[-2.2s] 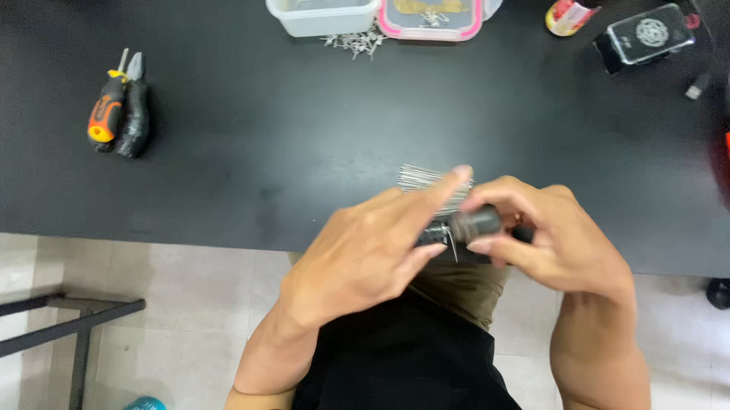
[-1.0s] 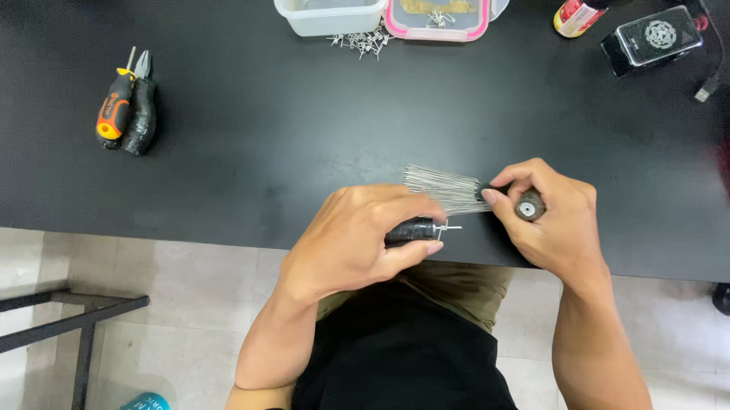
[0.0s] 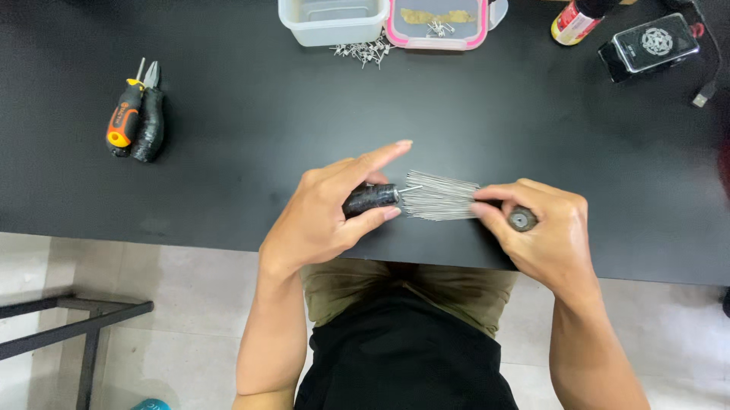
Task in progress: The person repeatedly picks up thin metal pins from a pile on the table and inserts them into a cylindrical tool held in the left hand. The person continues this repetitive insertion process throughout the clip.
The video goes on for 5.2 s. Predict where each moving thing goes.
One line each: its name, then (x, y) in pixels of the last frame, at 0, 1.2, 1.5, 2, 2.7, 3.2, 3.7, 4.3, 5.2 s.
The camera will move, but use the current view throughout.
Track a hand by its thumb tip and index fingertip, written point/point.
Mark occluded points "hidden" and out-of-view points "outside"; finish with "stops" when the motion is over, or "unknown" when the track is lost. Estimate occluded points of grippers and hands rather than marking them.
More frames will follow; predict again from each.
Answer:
black-handled tool with metal rod: (370, 199) (402, 261) (405, 263) (408, 252) (419, 243) (426, 246) (448, 251) (437, 242) (433, 238)
gray-brown cylindrical winding tool: (521, 218) (546, 237) (546, 237) (510, 222) (482, 245) (485, 249) (488, 242) (479, 232) (472, 231)
thin metal pin: hidden (460, 259) (462, 256) (460, 229) (459, 207) (452, 214) (463, 241) (453, 254) (449, 233)
left hand: (397, 212)/(403, 146) (425, 288)/(461, 249) (428, 292)/(457, 261) (439, 277)/(459, 239) (450, 261)/(461, 224) (453, 268)/(458, 228) (452, 260)/(491, 193) (442, 252)/(461, 214) (436, 254)/(459, 177)
right hand: (474, 202)/(477, 200) (485, 236)/(483, 236) (484, 238)/(484, 236) (523, 228)/(512, 207) (484, 263)/(492, 255) (478, 270)/(502, 239) (516, 229)/(502, 259) (479, 261)/(480, 222) (489, 211)/(500, 254)

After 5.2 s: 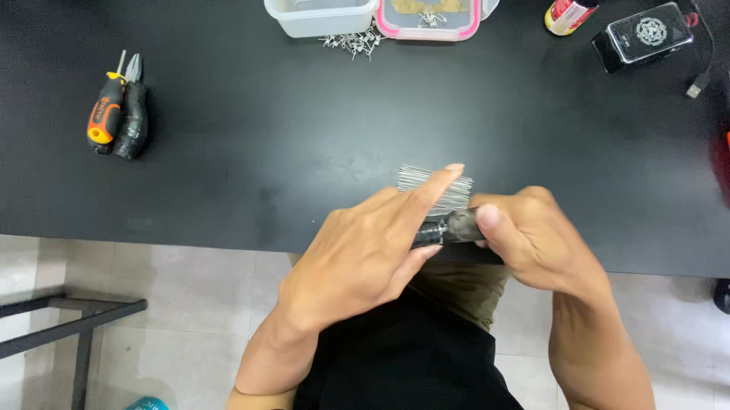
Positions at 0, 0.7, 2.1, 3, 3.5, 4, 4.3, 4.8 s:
black-handled tool with metal rod: (427, 233) (402, 231) (312, 178) (332, 193) (370, 246) (366, 229) (407, 245) (415, 230)
gray-brown cylindrical winding tool: (465, 225) (549, 204) (517, 233) (479, 206) (480, 206) (492, 205) (509, 235) (487, 240)
left hand: (429, 250)/(452, 171) (425, 241)/(432, 209) (332, 177)/(324, 134) (357, 193)/(358, 182) (394, 252)/(403, 233) (384, 229)/(400, 216) (441, 250)/(447, 231) (441, 235)/(444, 218)
right hand: (482, 206)/(494, 248) (505, 186)/(520, 185) (491, 207)/(489, 173) (439, 199)/(443, 185) (436, 215)/(448, 171) (446, 204)/(459, 173) (484, 228)/(523, 144) (468, 232)/(507, 146)

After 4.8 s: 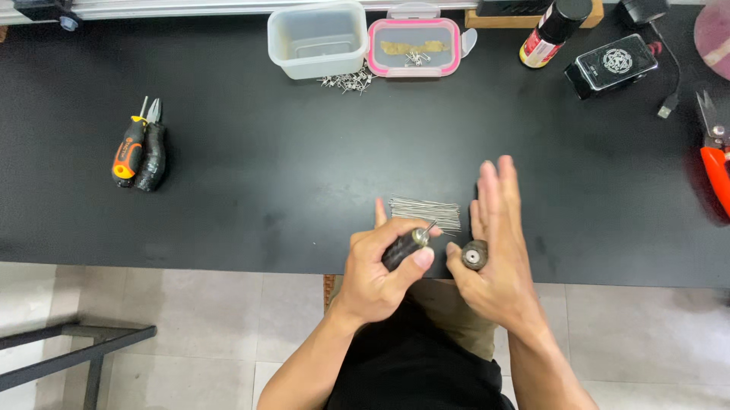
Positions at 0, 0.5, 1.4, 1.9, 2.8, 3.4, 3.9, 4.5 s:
black-handled tool with metal rod: (405, 247) (340, 227) (355, 237) (345, 231) (350, 229) (388, 271) (392, 267) (398, 224)
gray-brown cylindrical winding tool: (473, 255) (495, 229) (530, 219) (519, 222) (479, 221) (478, 277) (468, 270) (465, 256)
thin metal pin: hidden hidden (458, 212) (452, 248) hidden hidden hidden hidden
left hand: (428, 251)/(432, 235) (364, 222)/(372, 209) (384, 245)/(391, 220) (372, 237)/(378, 217) (375, 233)/(375, 217) (406, 275)/(417, 266) (413, 272)/(425, 261) (418, 225)/(429, 225)
right hand: (457, 249)/(485, 168) (453, 234)/(460, 192) (476, 210)/(477, 215) (468, 218)/(464, 213) (427, 237)/(462, 198) (460, 265)/(478, 194) (455, 258)/(478, 191) (446, 250)/(461, 174)

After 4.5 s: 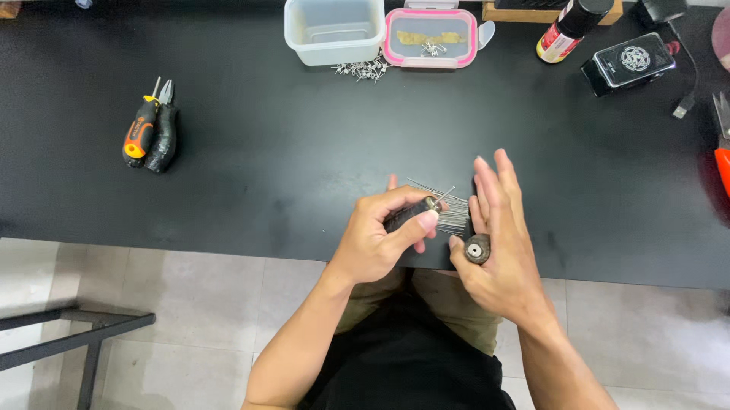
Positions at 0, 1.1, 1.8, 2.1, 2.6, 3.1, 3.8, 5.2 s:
black-handled tool with metal rod: (411, 214) (363, 211) (393, 268) (397, 272) (399, 275) (402, 261) (412, 249) (428, 242)
gray-brown cylindrical winding tool: (477, 248) (513, 217) (531, 236) (527, 237) (525, 239) (491, 226) (470, 248) (464, 231)
thin metal pin: hidden hidden (450, 266) (450, 268) (451, 267) (449, 236) (449, 215) (438, 241)
left hand: (432, 215)/(442, 216) (386, 218)/(394, 196) (416, 298)/(445, 260) (419, 302)/(448, 269) (419, 304)/(445, 280) (428, 278)/(448, 250) (441, 264)/(449, 231) (428, 251)/(446, 219)
right hand: (457, 243)/(477, 166) (470, 211)/(466, 204) (472, 242)/(471, 246) (471, 245)/(468, 249) (470, 248)/(468, 250) (502, 227)/(487, 218) (476, 263)/(477, 262) (489, 224)/(451, 204)

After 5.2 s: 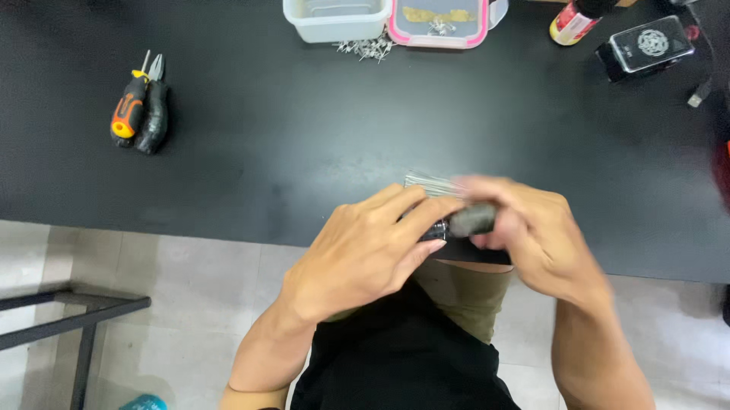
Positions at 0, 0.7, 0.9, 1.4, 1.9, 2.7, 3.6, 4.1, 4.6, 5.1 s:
black-handled tool with metal rod: (435, 231) (436, 232) (435, 239) (412, 234) (401, 223) (370, 201) (408, 261) (410, 263) (409, 267) (412, 251)
gray-brown cylindrical winding tool: (472, 220) (477, 223) (478, 231) (517, 213) (518, 207) (516, 212) (549, 233) (544, 234) (540, 236) (509, 223)
thin metal pin: (445, 230) (445, 232) (452, 239) (440, 230) (434, 220) hidden hidden hidden hidden hidden
thin metal pin: hidden hidden hidden hidden hidden hidden (463, 261) (457, 267) (461, 262) (458, 224)
left hand: (434, 241)/(455, 208) (433, 244)/(454, 212) (438, 251)/(449, 222) (437, 260)/(445, 183) (423, 233)/(431, 210) (394, 212)/(399, 147) (429, 291)/(465, 247) (431, 293)/(465, 255) (433, 298)/(461, 272) (442, 279)/(457, 236)
right hand: (500, 214)/(458, 192) (508, 191)/(502, 252) (494, 241)/(469, 221) (508, 230)/(531, 197) (481, 192)/(488, 195) (475, 192)/(470, 194) (486, 233)/(487, 237) (482, 236)/(482, 240) (482, 239)/(482, 244) (522, 222)/(506, 207)

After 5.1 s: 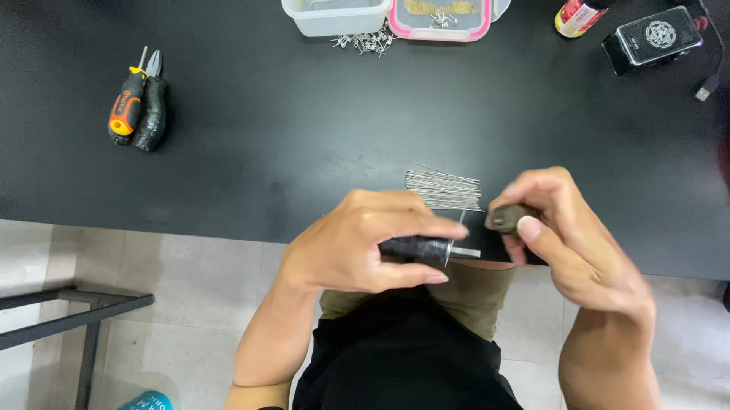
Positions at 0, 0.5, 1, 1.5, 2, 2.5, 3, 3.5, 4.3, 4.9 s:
black-handled tool with metal rod: (414, 249) (420, 237) (424, 238) (453, 252) (444, 244) (446, 238) (442, 235) (422, 235) (395, 211) (363, 186)
gray-brown cylindrical winding tool: (512, 220) (503, 238) (488, 239) (496, 245) (487, 238) (486, 228) (481, 223) (492, 226) (522, 202) (513, 212)
thin metal pin: (461, 221) (462, 197) (452, 204) (479, 282) (463, 270) (456, 237) (456, 238) (446, 230) (427, 205) hidden
left hand: (445, 277)/(460, 234) (451, 254)/(459, 217) (454, 257)/(458, 218) (459, 264)/(477, 226) (450, 260)/(481, 187) (442, 248)/(468, 216) (442, 246)/(446, 220) (444, 265)/(451, 179) (416, 220)/(422, 194) (387, 199)/(385, 120)
right hand: (526, 219)/(510, 203) (491, 259)/(516, 241) (485, 256)/(510, 233) (530, 225)/(487, 223) (487, 256)/(486, 226) (519, 194)/(509, 254) (486, 268)/(467, 178) (488, 247)/(492, 210) (489, 186)/(493, 190) (472, 191)/(470, 196)

